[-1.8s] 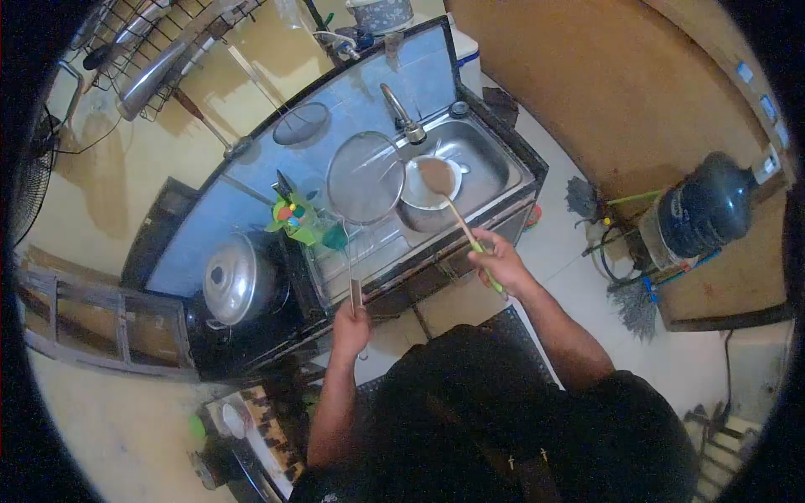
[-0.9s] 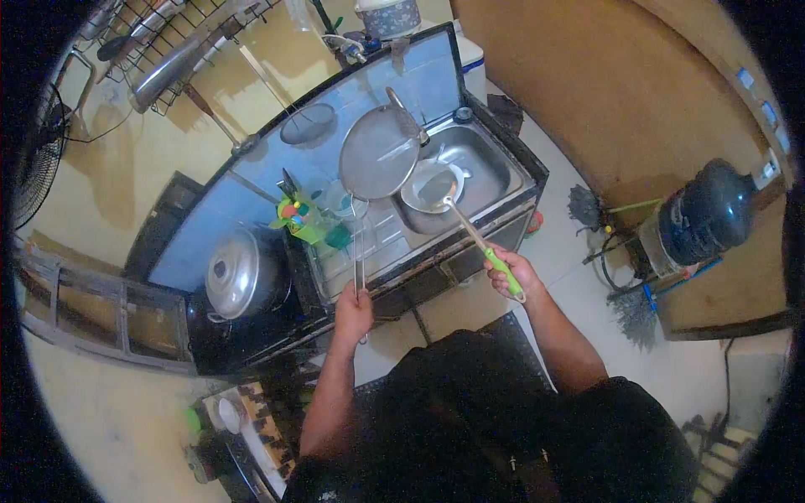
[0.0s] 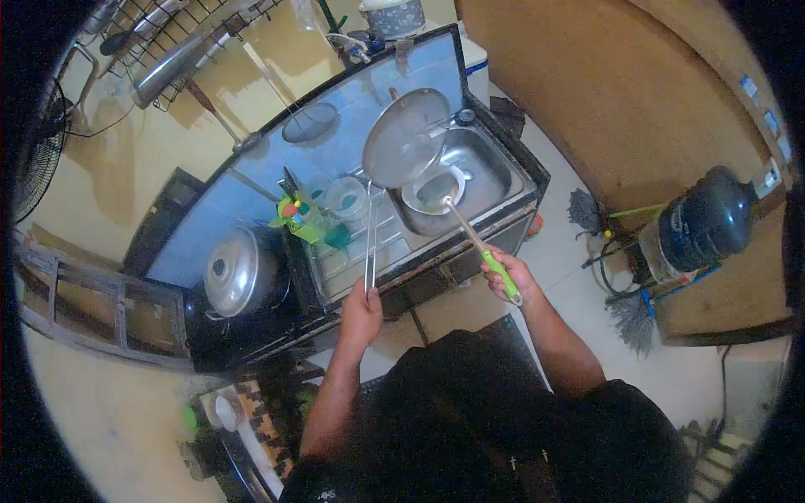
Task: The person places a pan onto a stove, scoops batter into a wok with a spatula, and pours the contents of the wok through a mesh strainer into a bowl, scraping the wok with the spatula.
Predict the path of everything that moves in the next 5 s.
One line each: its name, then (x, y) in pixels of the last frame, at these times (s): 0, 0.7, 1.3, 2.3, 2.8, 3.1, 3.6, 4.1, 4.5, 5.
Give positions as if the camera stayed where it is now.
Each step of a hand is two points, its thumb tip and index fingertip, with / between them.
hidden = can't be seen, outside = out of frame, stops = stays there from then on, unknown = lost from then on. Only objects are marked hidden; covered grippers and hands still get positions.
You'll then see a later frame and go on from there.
large mesh strainer: (406, 138) (402, 166) (431, 151) (334, 146) (165, 351) (157, 418) (171, 446) (161, 446) (145, 421) (145, 424)
green-handled metal spatula: (469, 230) (471, 225) (464, 232) (486, 214) (303, 297) (231, 374) (206, 395) (190, 383) (174, 419) (162, 417)
left hand: (373, 291)/(371, 284) (384, 295)/(381, 290) (388, 290)/(386, 282) (353, 305)/(352, 290) (267, 432)/(266, 423) (238, 466)/(238, 463) (233, 477)/(234, 476) (215, 464)/(218, 465) (202, 442)/(203, 441) (205, 447)/(207, 441)
right hand: (496, 252)/(482, 244) (498, 253)/(488, 252) (493, 253)/(479, 246) (523, 243)/(508, 237) (344, 313)/(338, 300) (247, 383)/(248, 371) (214, 399)/(215, 391) (205, 390)/(205, 383) (194, 432)/(193, 425) (190, 437)/(185, 431)

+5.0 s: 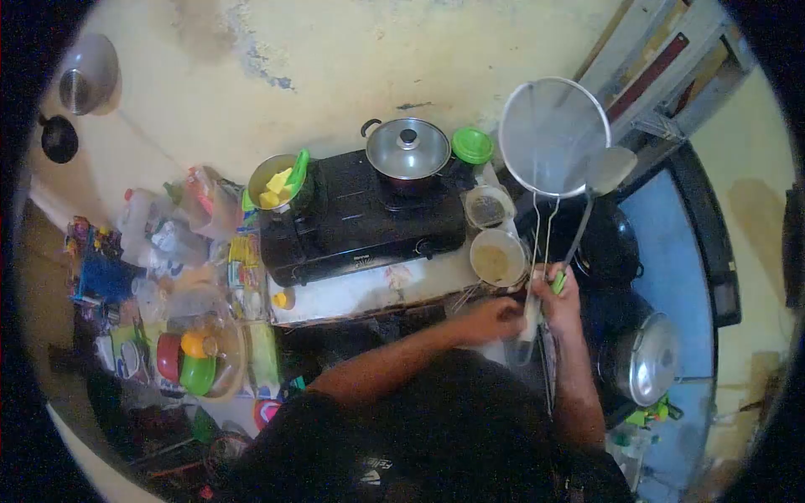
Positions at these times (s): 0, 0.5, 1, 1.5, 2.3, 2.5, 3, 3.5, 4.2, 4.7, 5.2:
large mesh strainer: (555, 137) (569, 172) (578, 187) (541, 165) (480, 163) hidden hidden hidden (534, 162) (572, 160) (636, 191)
green-handled metal spatula: (581, 226) (632, 267) (646, 268) (627, 236) (580, 232) (599, 223) hidden hidden (597, 255) (636, 234) (680, 258)
small pot with glass lid: (407, 151) (408, 150) (419, 135) (385, 328) (392, 374) (402, 356) (402, 344) (400, 351) stops
steel frying pan with black handle: hidden (336, 383) (336, 383) (336, 383) (336, 383) (336, 383) (336, 383) (336, 383) (341, 379) (366, 429) (419, 243)
left hand: (516, 318)/(518, 309) (449, 155)/(456, 164) (452, 175)/(454, 177) (420, 374)/(421, 366) (406, 403)/(405, 399) (421, 386)/(415, 379) (418, 365)/(416, 361) (383, 381)/(382, 384) (350, 392)/(352, 394) (326, 427)/(328, 421) (331, 309)/(346, 295)
right hand: (536, 283)/(550, 280) (577, 320)/(593, 318) (599, 317)/(613, 311) (595, 287)/(605, 278) (562, 291)/(565, 269) (598, 274)/(586, 266) (628, 251)/(611, 242) (607, 248)/(596, 235) (575, 285)/(583, 263) (596, 281)/(608, 273) (646, 302)/(656, 296)

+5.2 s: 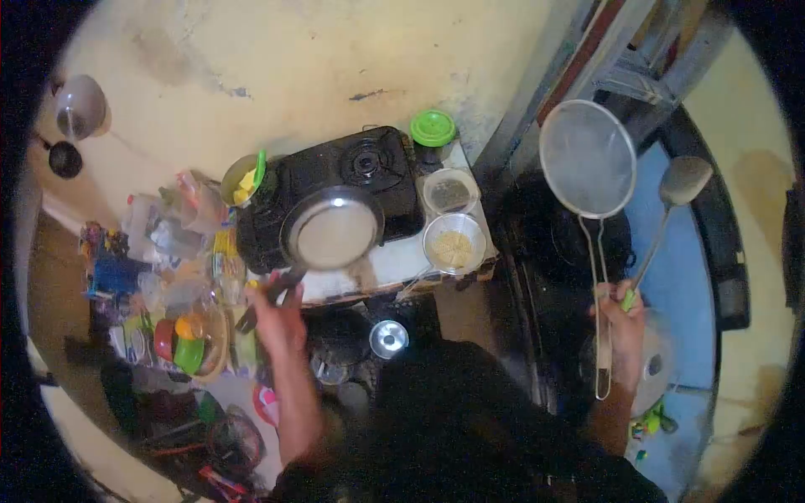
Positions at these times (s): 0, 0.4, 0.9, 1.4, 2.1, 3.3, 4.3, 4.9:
large mesh strainer: (587, 158) (622, 196) (500, 171) (363, 133) (361, 152) stops
green-handled metal spatula: (654, 245) (665, 287) (560, 230) (390, 146) (372, 153) (379, 156) (571, 246) (623, 356)
steel frying pan with black handle: (332, 230) (346, 141) (359, 154) stops
left hand: (247, 290)/(267, 279) (284, 189)/(298, 185) (302, 194)/(314, 190) (304, 234)/(320, 227) (317, 276)/(342, 274) (292, 202)/(299, 201) (425, 270)/(416, 284) (434, 256)/(434, 262)
right hand: (604, 302)/(619, 295) (606, 333)/(621, 333) (520, 299)/(536, 292) (382, 197)/(392, 193) (364, 197)/(375, 197) (378, 209)/(386, 199) (544, 292)/(550, 299) (587, 386)/(589, 393)

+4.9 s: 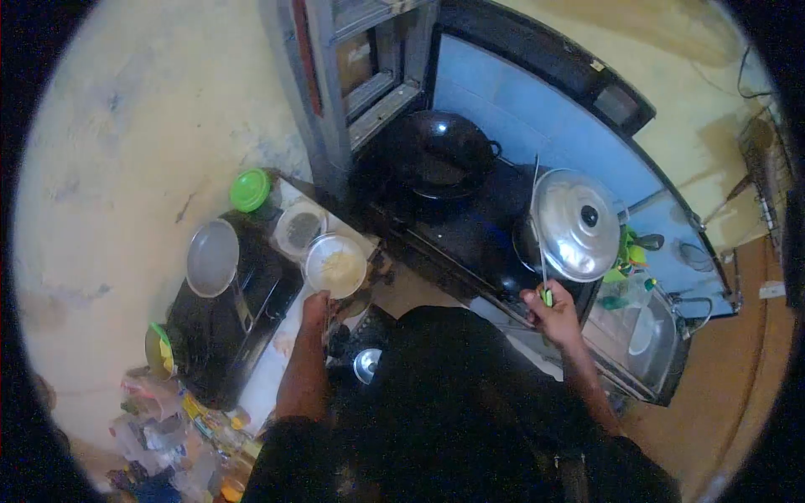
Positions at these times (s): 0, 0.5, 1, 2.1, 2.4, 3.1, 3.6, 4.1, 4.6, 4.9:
green-handled metal spatula: (541, 245) (557, 221) (536, 214) (471, 186) (467, 188) (469, 190) (484, 217) (496, 247) (496, 254) (495, 254)
bowl with small mesh strainer: (336, 265) (363, 257) (368, 269) (456, 227) stops
left hand: (327, 290)/(333, 293) (350, 287)/(356, 292) (358, 298)/(361, 301) (443, 249)/(440, 252) (448, 239)/(447, 250) (337, 369)/(349, 373) (319, 354)/(331, 354) (333, 367)/(341, 371) (337, 366)/(346, 368) (337, 366)/(348, 366)
right hand: (529, 296)/(537, 299) (558, 275)/(563, 276) (555, 270)/(557, 246) (486, 208)/(490, 211) (476, 208)/(483, 205) (480, 217)/(484, 211) (503, 252)/(505, 243) (510, 292)/(513, 274) (509, 300)/(512, 282) (512, 300)/(513, 285)

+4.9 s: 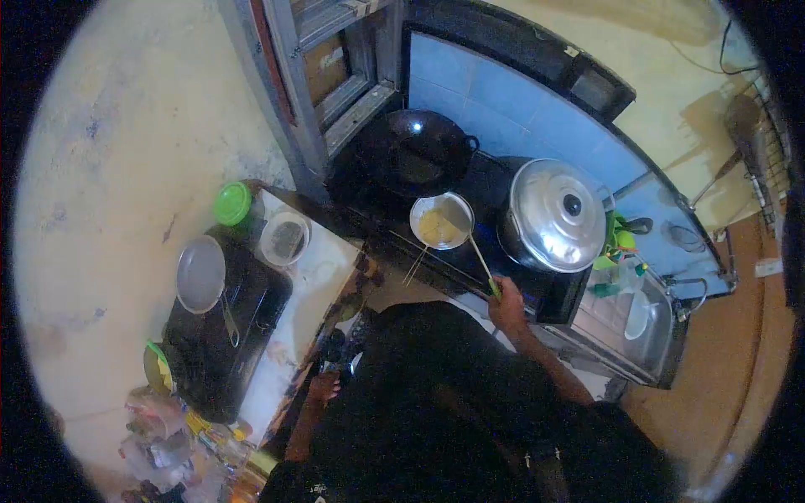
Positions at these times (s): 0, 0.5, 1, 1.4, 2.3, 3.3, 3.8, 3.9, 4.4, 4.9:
green-handled metal spatula: (477, 250) (476, 247) (479, 251) (476, 250) (462, 254) (458, 261) (463, 258) (468, 258) (486, 215) (478, 217)
left hand: (332, 372)/(343, 371) (389, 271)/(381, 275) (415, 245)/(408, 255) (348, 311)/(356, 319) (394, 335)/(393, 334) (397, 298)/(392, 288) (383, 300)/(378, 293) (376, 297)/(372, 293) (367, 289)/(366, 289) (359, 193)/(361, 193)
right hand: (497, 296)/(497, 280) (499, 297)/(497, 282) (501, 297)/(501, 281) (500, 296)/(499, 279) (465, 300)/(467, 286) (470, 310)/(474, 288) (477, 308)/(480, 286) (475, 306)/(481, 286) (482, 250)/(493, 240) (472, 247)/(481, 237)

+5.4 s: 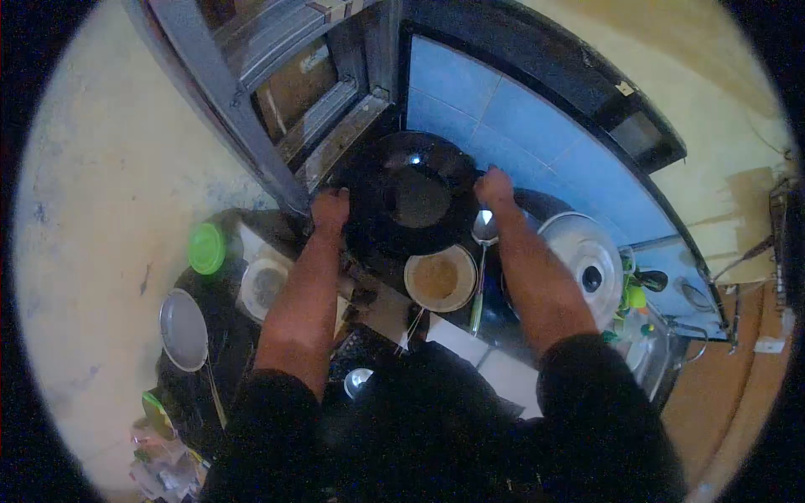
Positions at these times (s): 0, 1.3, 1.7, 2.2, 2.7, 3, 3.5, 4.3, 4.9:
black wok: (413, 194) (422, 203) (423, 207) (426, 208) (430, 208) (434, 211) (444, 211) (462, 204) (473, 210)
left hand: (345, 189)/(337, 194) (349, 229)/(343, 234) (347, 244)/(345, 255) (353, 254)/(350, 257) (353, 263)/(347, 259) (352, 274)/(345, 269) (346, 285)/(340, 281) (346, 296)/(336, 292) (349, 303)/(341, 300)
right hand: (480, 183)/(486, 176) (502, 182)/(510, 183) (502, 183)/(508, 178) (513, 186)/(514, 179) (521, 186)/(522, 181) (534, 195)/(534, 187) (569, 200)/(569, 190) (599, 200)/(602, 189) (610, 205)/(614, 195)

